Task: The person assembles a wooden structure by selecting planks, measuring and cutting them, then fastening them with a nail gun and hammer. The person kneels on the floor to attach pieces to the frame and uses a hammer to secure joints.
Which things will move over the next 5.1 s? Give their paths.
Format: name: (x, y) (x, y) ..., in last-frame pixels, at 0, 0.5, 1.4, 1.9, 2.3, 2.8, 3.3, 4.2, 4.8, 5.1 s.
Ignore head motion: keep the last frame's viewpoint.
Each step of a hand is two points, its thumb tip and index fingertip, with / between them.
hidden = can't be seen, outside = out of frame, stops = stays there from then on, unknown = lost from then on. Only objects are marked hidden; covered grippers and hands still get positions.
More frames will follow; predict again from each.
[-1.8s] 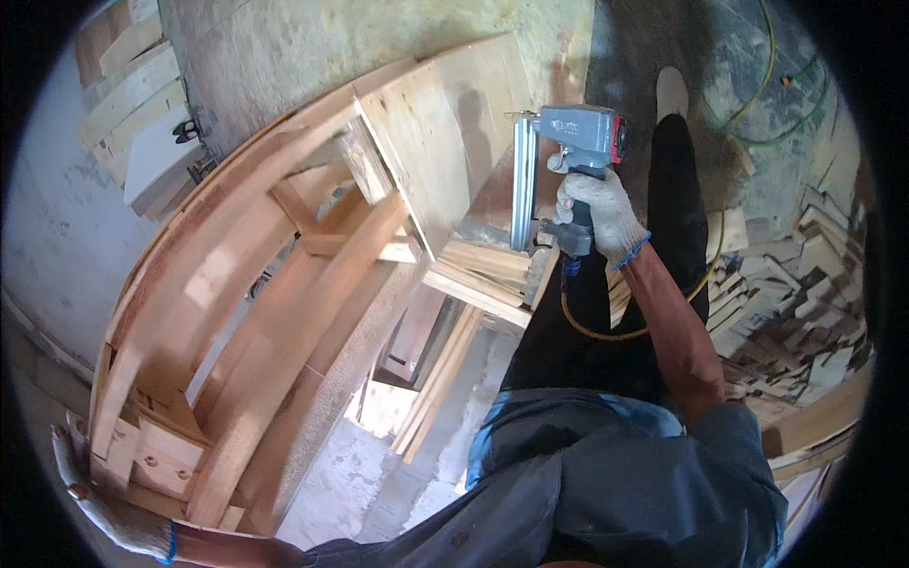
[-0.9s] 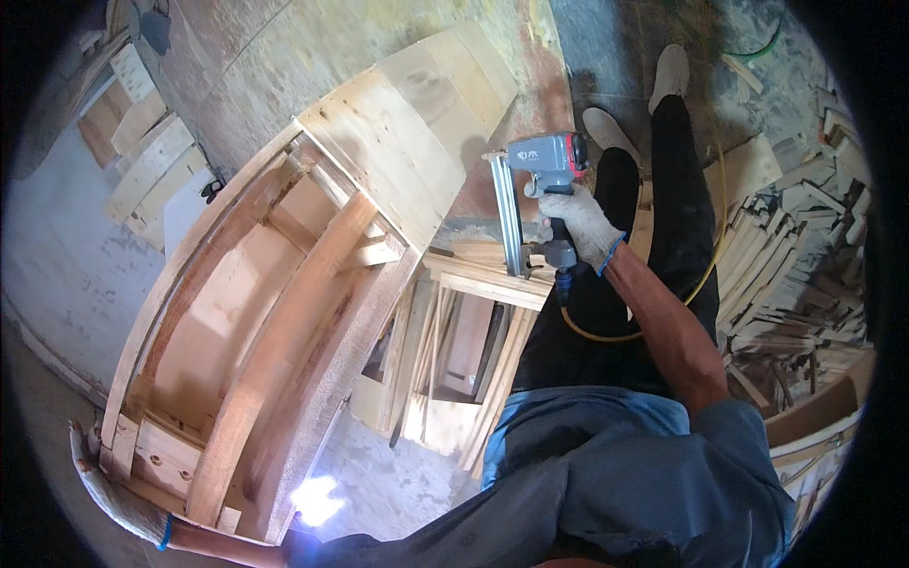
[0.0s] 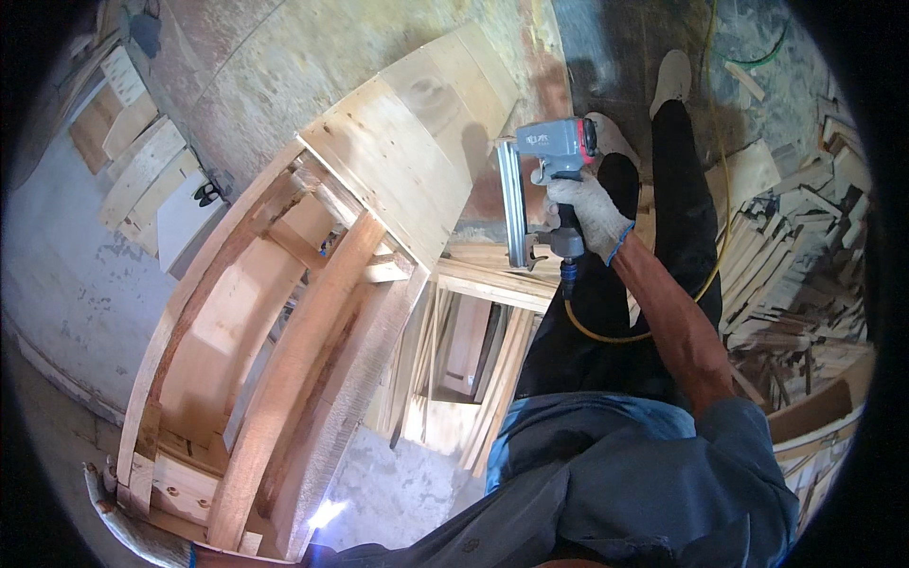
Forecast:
wooden box frame: (313, 291) (305, 293) (336, 273) (350, 265) (341, 267) (257, 326) (301, 402) (402, 332) (431, 257) (252, 461)
grey pneumatic nail gun: (548, 176) (559, 142) (594, 32) outside outside (676, 10) stops
right hand: (547, 185)/(538, 180) (560, 151)/(554, 148) (590, 47)/(593, 51) (653, 9)/outside (690, 42)/(688, 25) (715, 174)/(720, 174) (653, 291)/(650, 275) (768, 246)/(757, 227) (800, 226)/(787, 221) (804, 234)/(790, 237)

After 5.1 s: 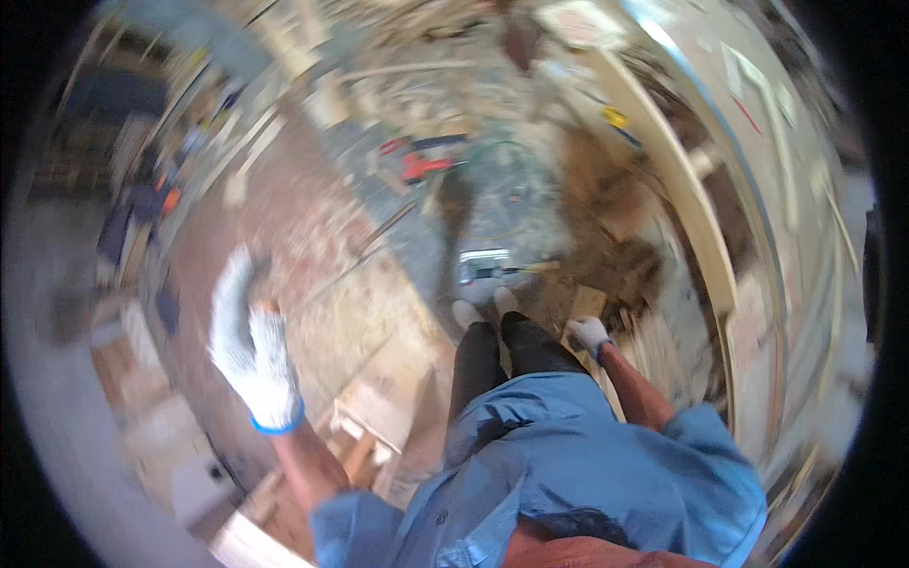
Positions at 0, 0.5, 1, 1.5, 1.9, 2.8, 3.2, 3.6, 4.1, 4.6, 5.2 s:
wide pale plank: (282, 54) (282, 54) (282, 54) (282, 54) (282, 54) (282, 54) (282, 54) (282, 54) (297, 56) (312, 45) (302, 36)
right hand: (568, 323)/(566, 332) (548, 294)/(549, 294) (522, 265)/(525, 273) (399, 204)/(404, 210) (399, 183)/(405, 189) (334, 90)/(340, 95) (314, 47)/(317, 52) (309, 52)/(314, 56) (329, 69)/(331, 76) (326, 44)/(326, 53) (314, 29)/(318, 33)

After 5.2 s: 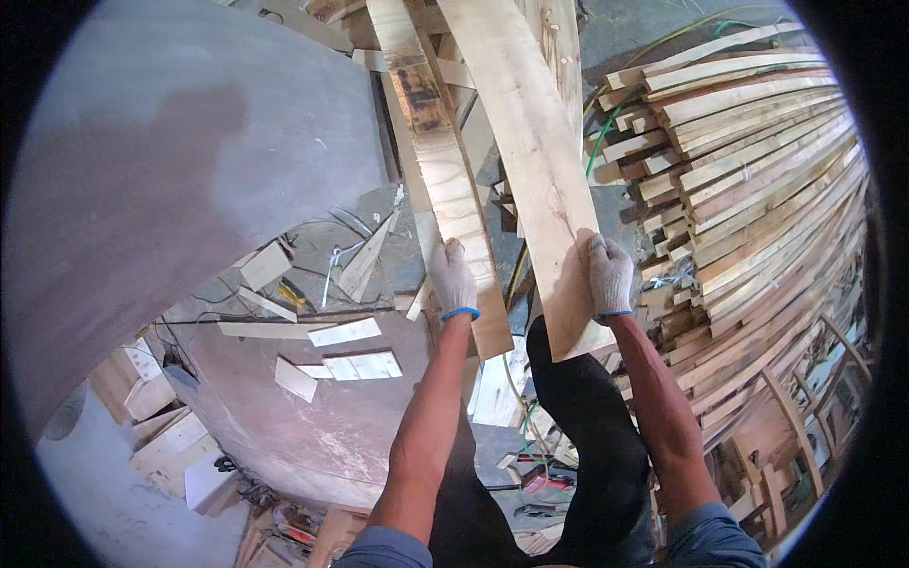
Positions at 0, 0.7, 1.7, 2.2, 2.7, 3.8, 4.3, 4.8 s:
wide pale plank: (533, 156) (447, 118) stops
narrow plank with dark stain: (440, 163) (410, 126) hidden hidden hidden hidden hidden hidden
long plank with reddish streaks: (560, 54) (553, 136) (545, 318) (459, 478) (466, 485) (374, 447) (362, 441) (354, 454)
stack of short pale boards: (266, 264) (266, 264) (266, 264) (266, 264) (266, 264) (266, 264) (273, 261) (346, 376)
left hand: (454, 241)/(458, 254) (510, 204)/(503, 197) (516, 423)/(511, 425) (447, 524)/(450, 519) (427, 523)/(437, 522) (278, 302)/(275, 288) (272, 258)/(257, 238) (341, 361)/(341, 351)
right hand: (594, 239)/(589, 252) (567, 204)/(564, 211) (586, 400)/(573, 413) (498, 521)/(492, 530) (491, 526)/(485, 529) (377, 490)/(375, 482) (366, 485)/(360, 479) (366, 487)/(357, 478)

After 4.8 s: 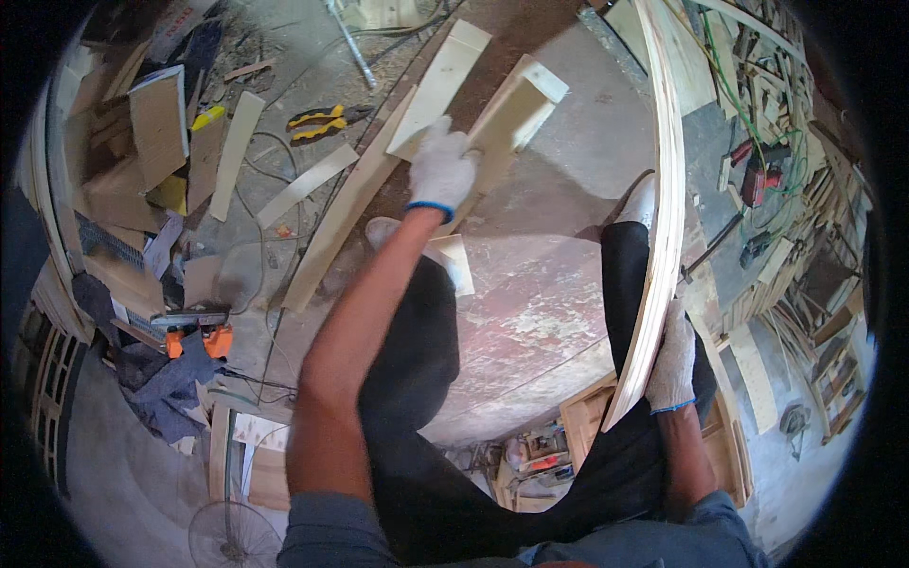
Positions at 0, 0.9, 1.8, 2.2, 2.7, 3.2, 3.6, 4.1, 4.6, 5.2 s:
long plank with reddish streaks: (665, 213) (766, 262) (746, 310) (733, 349) (757, 377) (800, 388) (842, 401) (845, 400) (840, 372) (856, 334)
stack of short pale boards: (500, 135) (602, 273) (760, 344) (755, 321) (771, 343) (802, 334) (830, 320) (840, 322) (844, 328) (854, 338)
left hand: (469, 148)/(457, 137) (508, 271)/(471, 266) (705, 312)/(686, 299) (716, 286)/(704, 286) (753, 307)/(746, 307) (789, 299)/(782, 298) (826, 291)/(821, 284) (840, 305)/(841, 289) (843, 310)/(843, 297) (851, 328)/(852, 314)
right hand: (678, 301)/(646, 305) (711, 323)/(691, 331) (723, 342)/(717, 336) (705, 396)/(693, 396) (716, 398)/(699, 399) (756, 405)/(746, 408) (804, 399)/(798, 403) (821, 385)/(816, 384) (823, 368)/(817, 362) (841, 330)/(837, 326)

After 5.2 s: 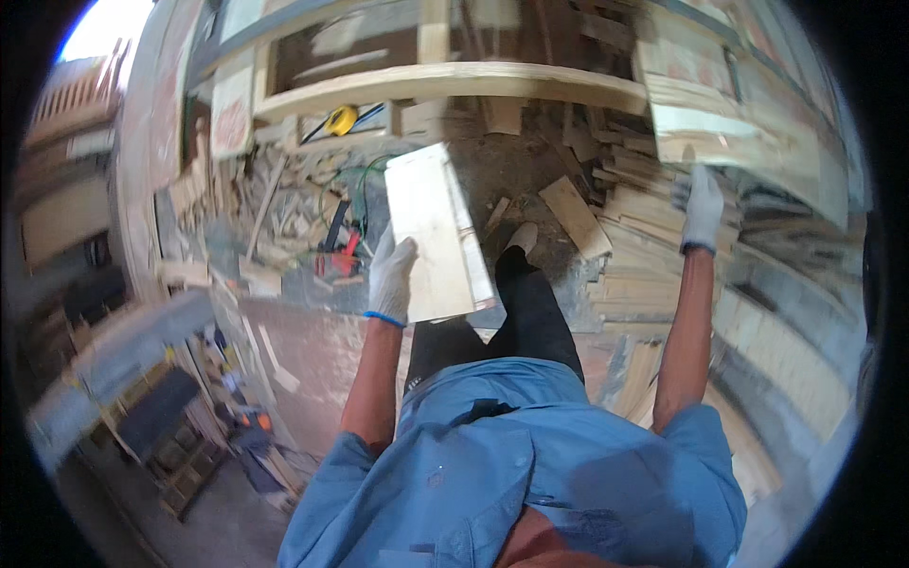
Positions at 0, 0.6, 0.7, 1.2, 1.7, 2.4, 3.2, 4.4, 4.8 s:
long plank with reddish streaks: (699, 99) (686, 144) stops
stack of short pale boards: (436, 234) (446, 292) (437, 291) (413, 383) (432, 400) (463, 450) (476, 466) (482, 465) (485, 460)
left hand: (410, 242)/(405, 218) (418, 323)/(411, 294) (402, 367)/(403, 330) (429, 431)/(421, 412) (440, 445)/(437, 433) (485, 490)/(474, 479) (495, 513)/(476, 495) (503, 496)/(490, 489) (497, 495)/(484, 490)
right hand: (692, 162)/(682, 170) (469, 280)/(461, 255) (457, 289)/(446, 270) (396, 314)/(395, 293) (393, 344)/(392, 328) (405, 409)/(393, 396) (428, 426)/(409, 413) (437, 424)/(424, 415) (441, 418)/(431, 406)

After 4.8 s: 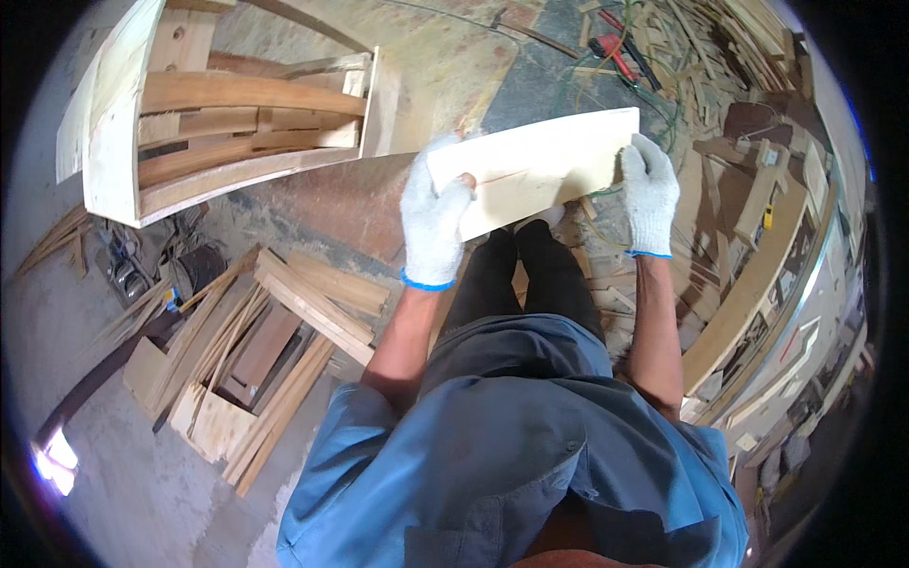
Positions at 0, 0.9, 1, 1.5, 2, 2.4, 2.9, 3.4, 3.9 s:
stack of short pale boards: (533, 168) (516, 157) (508, 149) (518, 136) (557, 148) (553, 154) (533, 165) (618, 172) (621, 162)
left hand: (471, 174)/(457, 139) (443, 175)/(429, 147) (423, 171)/(414, 144) (409, 167)/(417, 146) (495, 199)/(516, 184) (514, 163)/(531, 166) (516, 165)/(524, 164) (611, 172)/(606, 172) (617, 165)/(606, 161)
right hand: (630, 151)/(636, 142) (627, 145)/(626, 136) (620, 154)/(610, 151) (551, 144)/(533, 156) (581, 159)/(562, 161) (588, 191)/(569, 195) (793, 323)/(791, 322) (778, 340)/(777, 340) (772, 341)/(769, 348)

